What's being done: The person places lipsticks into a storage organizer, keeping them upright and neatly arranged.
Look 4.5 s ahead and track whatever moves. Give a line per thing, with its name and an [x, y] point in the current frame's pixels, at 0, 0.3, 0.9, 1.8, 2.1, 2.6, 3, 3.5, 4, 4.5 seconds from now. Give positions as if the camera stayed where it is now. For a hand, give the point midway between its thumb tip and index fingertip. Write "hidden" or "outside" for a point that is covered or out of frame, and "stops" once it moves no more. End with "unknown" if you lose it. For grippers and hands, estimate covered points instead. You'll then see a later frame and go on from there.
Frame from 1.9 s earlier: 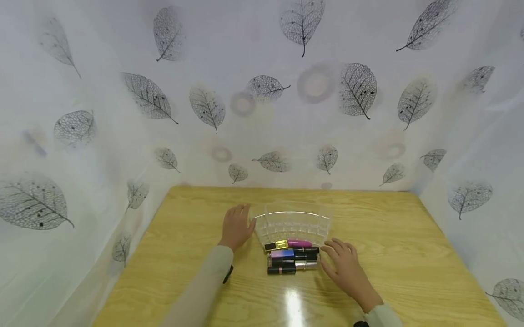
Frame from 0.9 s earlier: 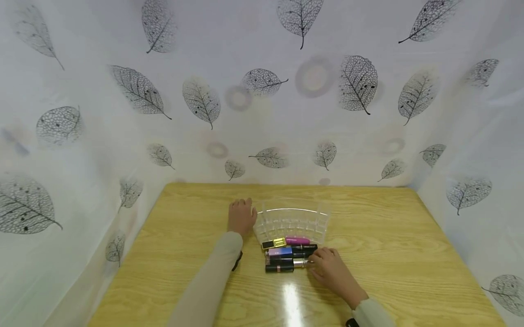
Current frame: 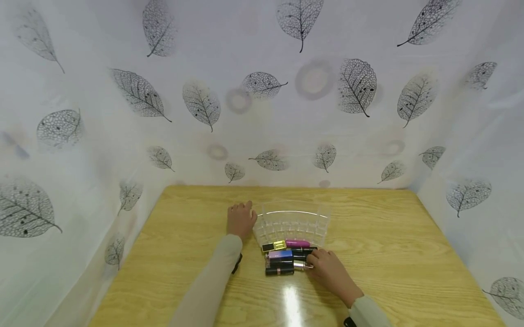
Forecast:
silver metallic lipstick: [304, 266] [304, 267] [303, 269] [305, 263] [306, 260] [306, 245] [307, 237] [307, 239] [305, 245] [306, 247]
left hand: [251, 208] [248, 209] [249, 208] [249, 208] [249, 207] [249, 207] [250, 205] [272, 223] [299, 245] [299, 250]
right hand: [308, 270] [308, 270] [309, 272] [311, 266] [310, 264] [311, 250] [312, 242] [311, 242] [308, 247] [309, 248]

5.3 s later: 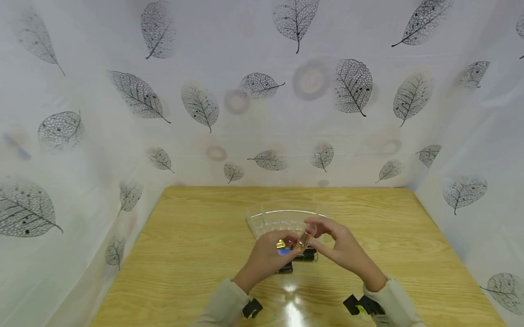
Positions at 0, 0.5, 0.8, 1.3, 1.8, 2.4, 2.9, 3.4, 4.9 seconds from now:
silver metallic lipstick: [305, 239] [306, 239] [305, 240] [306, 238] [318, 222] [322, 216] [323, 217] [323, 219] [322, 222]
left hand: [302, 247] [304, 249] [303, 249] [298, 242] [260, 211] [251, 206] stops
right hand: [306, 232] [307, 233] [305, 233] [307, 231] [318, 216] [324, 210] [324, 211] [324, 214] [322, 221]

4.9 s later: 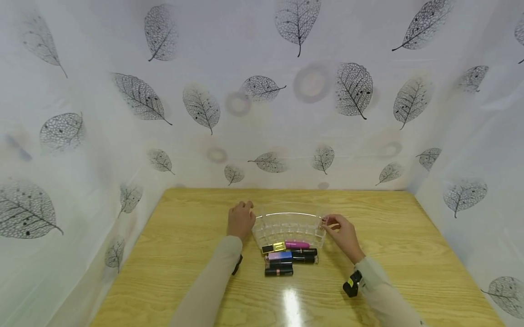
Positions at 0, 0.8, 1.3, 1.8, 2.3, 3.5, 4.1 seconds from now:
right hand: [323, 223] [323, 224] [327, 223] [331, 228] [309, 253] [301, 262] [301, 267]

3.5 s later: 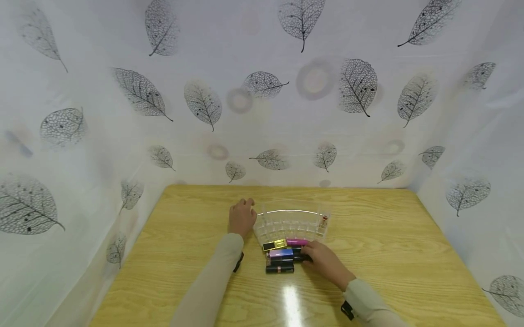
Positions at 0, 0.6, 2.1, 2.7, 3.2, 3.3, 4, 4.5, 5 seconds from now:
black lipstick with clear end: [305, 257] [305, 262] [303, 241] [309, 234] stops
left hand: [252, 207] [252, 207] [254, 207] [288, 215] [304, 234] [303, 234] [298, 233] [302, 241] [307, 241]
right hand: [302, 260] [302, 265] [299, 243] [306, 236] [307, 236] [307, 236] [316, 230] [313, 232] [308, 231]

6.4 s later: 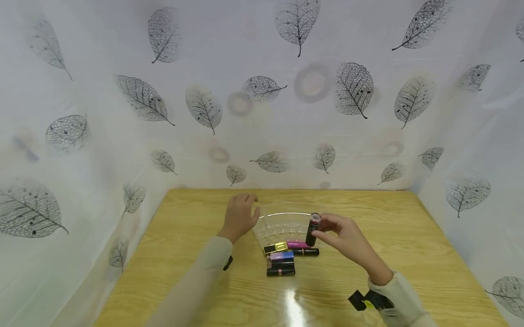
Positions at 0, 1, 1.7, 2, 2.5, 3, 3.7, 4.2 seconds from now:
black lipstick with clear end: [313, 230] [321, 213] [317, 210] [317, 211] [317, 209] [314, 215] [314, 218] [313, 220]
right hand: [313, 231] [322, 215] [317, 211] [316, 213] [317, 210] [314, 215] [313, 220] [313, 220]

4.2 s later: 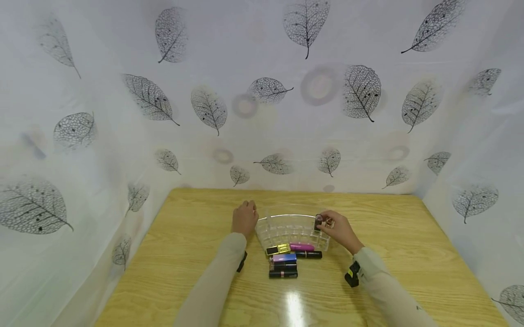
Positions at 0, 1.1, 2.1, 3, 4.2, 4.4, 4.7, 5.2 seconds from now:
slim glossy black lipstick: [309, 254] [309, 254] [309, 254] [309, 256] [312, 257] [312, 257] [311, 256] [311, 242]
right hand: [318, 223] [330, 215] [311, 252] [307, 258] [312, 257] [312, 258] [311, 258] [311, 245]

